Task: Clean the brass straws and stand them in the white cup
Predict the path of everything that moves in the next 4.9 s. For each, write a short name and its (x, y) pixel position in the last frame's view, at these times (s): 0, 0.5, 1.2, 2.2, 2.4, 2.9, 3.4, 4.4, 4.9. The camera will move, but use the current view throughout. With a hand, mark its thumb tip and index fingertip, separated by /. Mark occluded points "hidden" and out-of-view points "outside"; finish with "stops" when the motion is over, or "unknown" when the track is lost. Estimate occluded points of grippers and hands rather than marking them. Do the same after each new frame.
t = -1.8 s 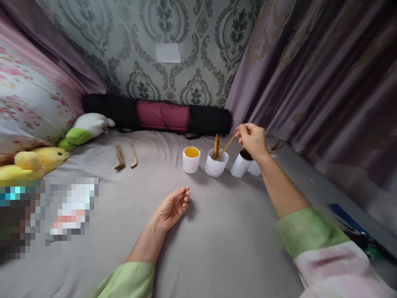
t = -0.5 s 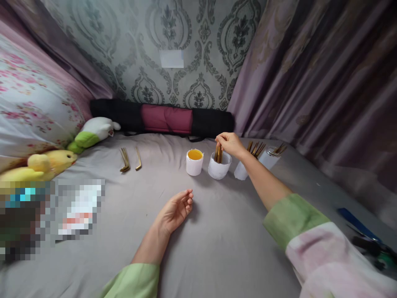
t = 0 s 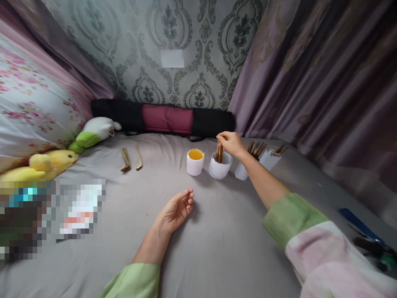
left hand: (190, 192)/(191, 191) (190, 193)/(191, 191) (190, 192)/(191, 191) (190, 194)/(192, 192) (190, 195)/(192, 193) (189, 193)/(190, 192) (186, 191)/(188, 189) (145, 173)/(144, 170) (142, 167)/(143, 166)
right hand: (219, 137)/(216, 139) (219, 137)/(216, 137) (220, 138)/(217, 135) (229, 140)/(225, 140) (229, 147)/(225, 147) (210, 174)/(207, 178) (206, 181)/(204, 187) stops

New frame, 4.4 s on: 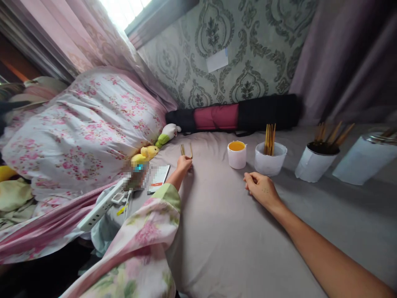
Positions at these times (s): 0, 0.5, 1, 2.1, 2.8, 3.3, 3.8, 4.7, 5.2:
brass straw with spoon tip: hidden hidden hidden hidden hidden hidden (194, 149) (203, 156) (210, 163)
left hand: (193, 162)/(193, 160) (192, 158)/(192, 157) (191, 158)/(192, 157) (191, 158)/(192, 158) (191, 157)/(192, 157) (192, 156)/(192, 155) (198, 153)/(198, 152) (209, 162)/(209, 159) (218, 169)/(218, 168)

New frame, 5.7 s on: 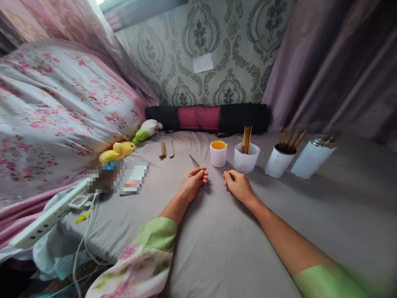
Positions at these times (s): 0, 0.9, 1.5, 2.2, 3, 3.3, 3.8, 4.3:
brass straw with spoon tip: (197, 164) (204, 148) (217, 152) (226, 166) (230, 167) (231, 167) (235, 166) (230, 170)
left hand: (205, 170)/(207, 169) (204, 172)/(208, 168) (205, 175)/(209, 171) (208, 180)/(213, 174) (209, 180)/(214, 176) (210, 178)/(214, 176) (210, 178)/(214, 176) (213, 180)/(217, 181)
right hand: (225, 172)/(223, 178) (225, 172)/(222, 176) (224, 172)/(221, 172) (222, 171)/(221, 169) (225, 168)/(222, 170) (226, 169)/(222, 170) (228, 168)/(225, 170) (228, 169)/(226, 171)

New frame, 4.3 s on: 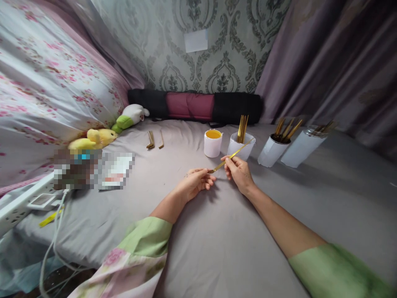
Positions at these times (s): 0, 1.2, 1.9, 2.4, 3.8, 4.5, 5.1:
brass straw with spoon tip: (227, 160) (227, 162) (231, 161) (235, 162) (250, 147) (279, 120) (259, 124)
left hand: (209, 171)/(214, 172) (212, 177)/(216, 176) (213, 178)/(216, 176) (214, 179)/(216, 176) (211, 175)/(215, 173) stops
right hand: (226, 158)/(222, 161) (227, 158)/(224, 161) (247, 143)/(241, 148) (256, 141)/(251, 147) (279, 125)/(272, 133) (321, 91)/(307, 100) (272, 100)/(266, 108)

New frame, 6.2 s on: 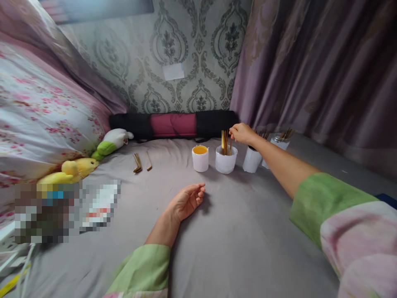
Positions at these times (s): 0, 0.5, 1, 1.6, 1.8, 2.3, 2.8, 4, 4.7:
right hand: (231, 130)/(229, 135) (228, 133)/(227, 138) (228, 134)/(227, 139) (231, 132)/(229, 135) (233, 129)/(231, 133) (231, 136)/(227, 142) (209, 161)/(208, 168) (208, 174)/(206, 181) (208, 174)/(206, 181)

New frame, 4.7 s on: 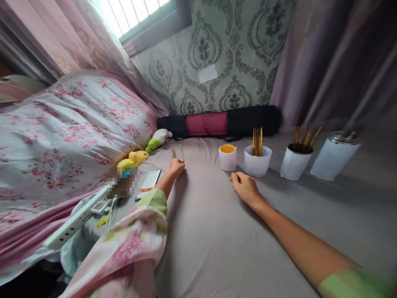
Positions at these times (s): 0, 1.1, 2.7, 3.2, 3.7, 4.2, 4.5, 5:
brass straw with spoon tip: hidden hidden hidden hidden (185, 155) (190, 158) (192, 159) (197, 162)
left hand: (184, 167)/(185, 166) (183, 163)/(184, 162) (183, 161)/(184, 161) (183, 160)/(184, 160) (188, 159)/(188, 158) (193, 161)/(193, 160) (196, 165)/(196, 162) (205, 168)/(206, 165)

